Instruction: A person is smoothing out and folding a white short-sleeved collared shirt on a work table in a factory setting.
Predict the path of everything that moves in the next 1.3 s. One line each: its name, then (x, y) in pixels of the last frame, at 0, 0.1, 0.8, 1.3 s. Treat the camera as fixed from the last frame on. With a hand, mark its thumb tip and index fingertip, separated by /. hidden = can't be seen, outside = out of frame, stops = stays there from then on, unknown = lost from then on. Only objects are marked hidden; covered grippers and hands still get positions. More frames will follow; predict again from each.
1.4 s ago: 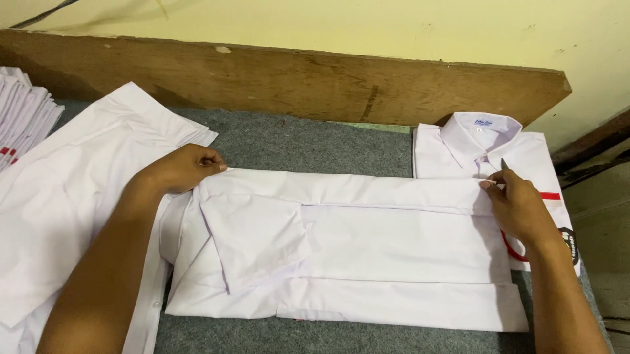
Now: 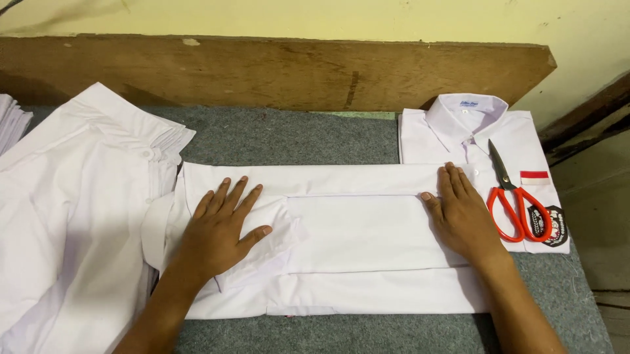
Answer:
partly folded white short-sleeved shirt: (330, 239) (328, 239) (330, 243) (342, 248)
left hand: (267, 227)/(259, 189) (268, 230)/(259, 189) (154, 249)/(134, 229) (165, 224)/(143, 207)
right hand: (418, 188)/(437, 170) (417, 191)/(439, 172) (494, 260)/(500, 263) (505, 272)/(513, 289)

